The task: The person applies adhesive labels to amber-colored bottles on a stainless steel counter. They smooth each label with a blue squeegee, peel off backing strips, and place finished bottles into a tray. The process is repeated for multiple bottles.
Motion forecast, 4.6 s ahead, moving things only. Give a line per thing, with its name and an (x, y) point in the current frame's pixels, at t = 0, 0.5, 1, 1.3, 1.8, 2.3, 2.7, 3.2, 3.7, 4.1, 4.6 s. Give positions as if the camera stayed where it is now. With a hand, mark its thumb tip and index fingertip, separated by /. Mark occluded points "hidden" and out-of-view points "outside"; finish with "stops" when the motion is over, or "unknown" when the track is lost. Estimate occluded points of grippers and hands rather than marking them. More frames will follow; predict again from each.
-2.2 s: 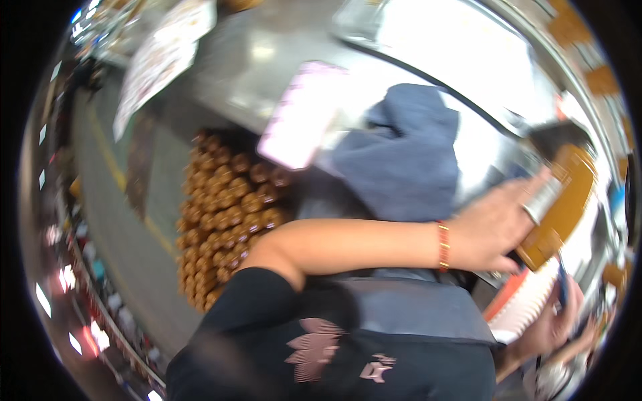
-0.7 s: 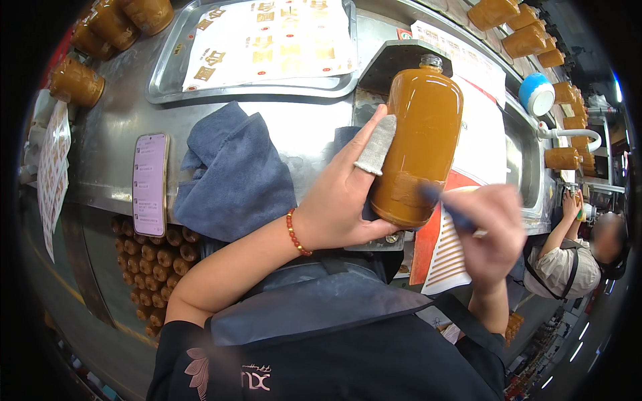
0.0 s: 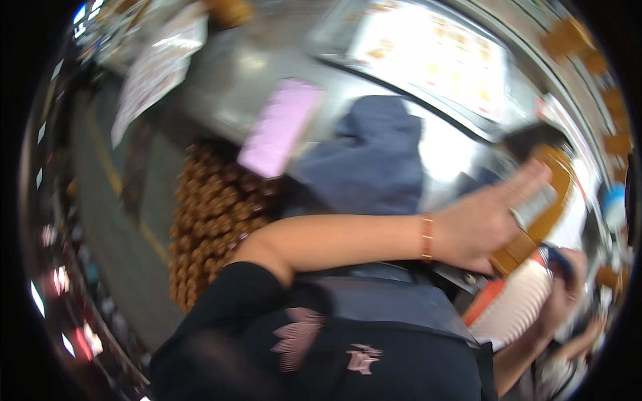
amber bottle with gold characters: (537, 211) (539, 212) (527, 207) (524, 207) (522, 204) (511, 195) (521, 200) (520, 200) (526, 204) stops
blue squeegee: (558, 264) (525, 277) (577, 225) (549, 232) (514, 280) (519, 263) (517, 280) (519, 278) (509, 266) (524, 264) (529, 277)
left hand: (506, 266)/(548, 206) (506, 262)/(515, 223) (481, 266)/(528, 175) (481, 268)/(524, 176) (475, 258)/(521, 167) (463, 251)/(507, 173) (507, 243)/(508, 185) (499, 255)/(503, 177) (485, 272)/(529, 173) (490, 274)/(534, 178) (490, 276)/(531, 169)
right hand: (546, 271)/(553, 254) (529, 274)/(532, 264) (570, 232)/(580, 210) (553, 236)/(555, 213) (496, 283)/(513, 265) (521, 255)/(525, 249) (516, 275)/(521, 270) (518, 275)/(526, 267) (507, 285)/(524, 266) (513, 286)/(529, 261) (528, 280)/(543, 266)

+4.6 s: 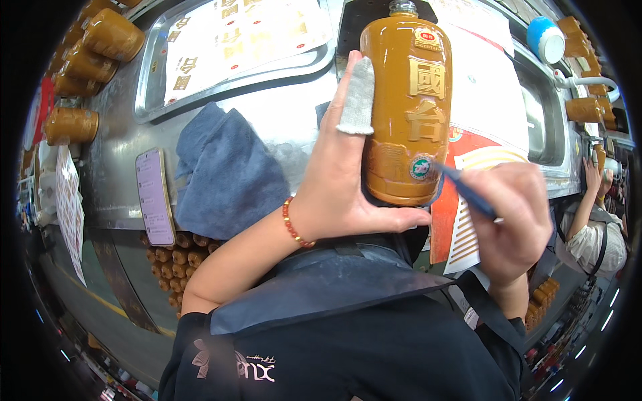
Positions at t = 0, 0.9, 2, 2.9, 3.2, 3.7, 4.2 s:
amber bottle with gold characters: (405, 108) (407, 102) (407, 106) (386, 106) (379, 106) (367, 104) (387, 105)
blue squeegee: (465, 190) (477, 191) (428, 207) (455, 171) (455, 159) (446, 160) (459, 169)
left hand: (417, 211)/(371, 64) (419, 190)/(371, 72) (417, 202)/(370, 68) (384, 191)/(359, 95) (383, 199)/(353, 95) (376, 192)/(362, 116) (383, 188)/(373, 102)
right hand: (470, 191)/(475, 168) (462, 195)/(478, 172) (445, 223)/(430, 197) (449, 162)/(457, 151) (451, 153)/(458, 139) (448, 163)/(452, 145) (466, 177)/(473, 150)

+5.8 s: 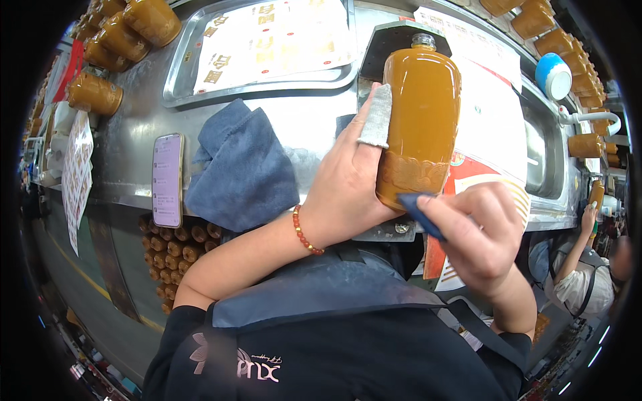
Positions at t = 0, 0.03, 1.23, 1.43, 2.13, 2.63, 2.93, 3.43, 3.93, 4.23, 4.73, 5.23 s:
blue squeegee: (421, 214) (422, 214) (471, 164) (418, 224) (496, 102) (442, 189) (413, 242) (480, 193) (424, 202) (438, 196) (421, 208) (428, 199)
left hand: (419, 199)/(394, 99) (420, 198)/(397, 101) (407, 206)/(399, 108) (428, 199)/(426, 108) (412, 210)/(410, 102) (406, 210)/(394, 92) (407, 206)/(393, 91) (403, 206)/(393, 93) (406, 203)/(391, 93) (401, 204)/(392, 120) (409, 205)/(392, 92) (409, 205)/(393, 93)
right hand: (455, 214)/(443, 185) (458, 209)/(448, 177) (471, 175)/(459, 153) (448, 218)/(426, 198) (481, 110)/(476, 88) (450, 197)/(439, 175) (426, 241)/(418, 222) (469, 187)/(477, 175) (439, 218)/(429, 188) (443, 216)/(431, 186) stops

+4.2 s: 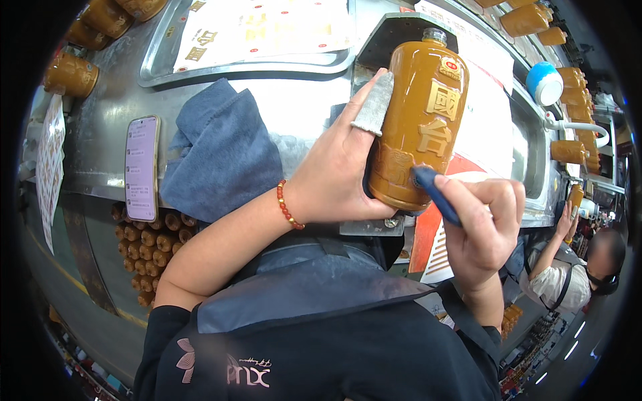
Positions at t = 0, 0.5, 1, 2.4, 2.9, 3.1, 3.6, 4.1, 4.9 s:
amber bottle with gold characters: (419, 123) (419, 125) (419, 123) (420, 124) (416, 124) (410, 120) (417, 121) (411, 123) (104, 319)
blue squeegee: (435, 194) (417, 206) (425, 197) (505, 90) (472, 167) (464, 192) (482, 157) (507, 63) hidden
left hand: (392, 199)/(391, 113) (400, 200)/(396, 85) (400, 200)/(397, 85) (404, 201)/(408, 95) (388, 200)/(391, 83) (382, 202)/(385, 87) (386, 167)/(370, 58) (438, 38)/(434, 58) (82, 331)/(73, 311)
right hand: (437, 214)/(431, 185) (433, 220)/(426, 191) (438, 219)/(430, 190) (477, 115)/(479, 92) (457, 163)/(466, 154) (454, 181)/(463, 171) (465, 159)/(469, 147) (478, 90)/(473, 67) (487, 65)/(483, 45)

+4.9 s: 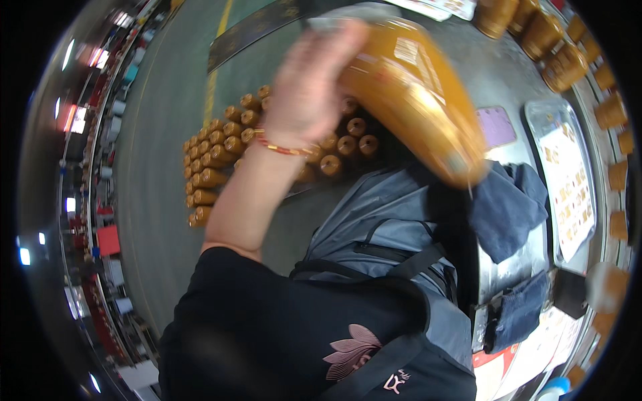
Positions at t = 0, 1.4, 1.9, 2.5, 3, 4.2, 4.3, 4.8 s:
amber bottle with gold characters: (416, 98) (292, 188) (297, 186) hidden hidden hidden hidden hidden
blue squeegee: hidden hidden (566, 369) (595, 333) hidden (518, 354) (518, 355) (524, 337)
left hand: (347, 34)/(369, 27) (285, 185)/(279, 186) (305, 173)/(303, 168) (316, 111)/(318, 115) (363, 38)/(370, 32) (563, 298)/(554, 294) (564, 293)/(558, 293) (572, 271)/(566, 285)
right hand: (576, 336)/(584, 328) (604, 288)/(611, 281) (570, 367)/(582, 362) unknown

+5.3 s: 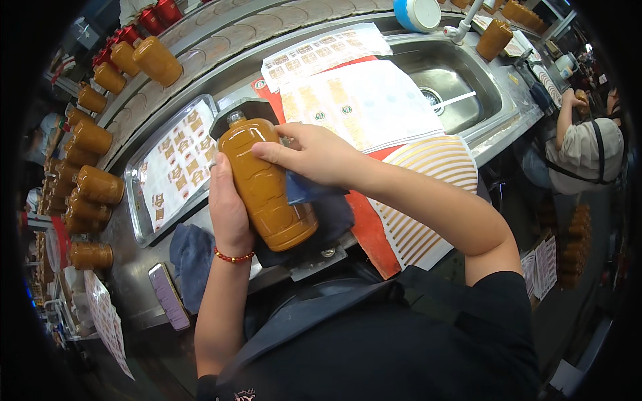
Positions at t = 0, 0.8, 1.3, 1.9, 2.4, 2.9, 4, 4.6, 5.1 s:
blue squeegee: (312, 188) (491, 230) (502, 238) (423, 325) (437, 319) (458, 221) (367, 257) (368, 253) (368, 250)
thin gold label strip: hidden (442, 238) (451, 235) (390, 272) (356, 280) (358, 221) (325, 229) stops
left hand: (216, 157)/(242, 143) (307, 262)/(231, 200) (289, 237)/(243, 198) (304, 242)/(248, 189) (317, 310)/(316, 246) (298, 265)/(287, 232) (295, 249)/(270, 214) (297, 249)/(265, 211) (297, 247)/(265, 209)
right hand: (254, 153)/(270, 141) (479, 207)/(474, 207) (495, 208)/(496, 210) (403, 295)/(403, 281) (428, 287)/(419, 269) (438, 175)/(433, 163) (329, 234)/(337, 230) (329, 229)/(340, 226) (329, 227)/(340, 224)

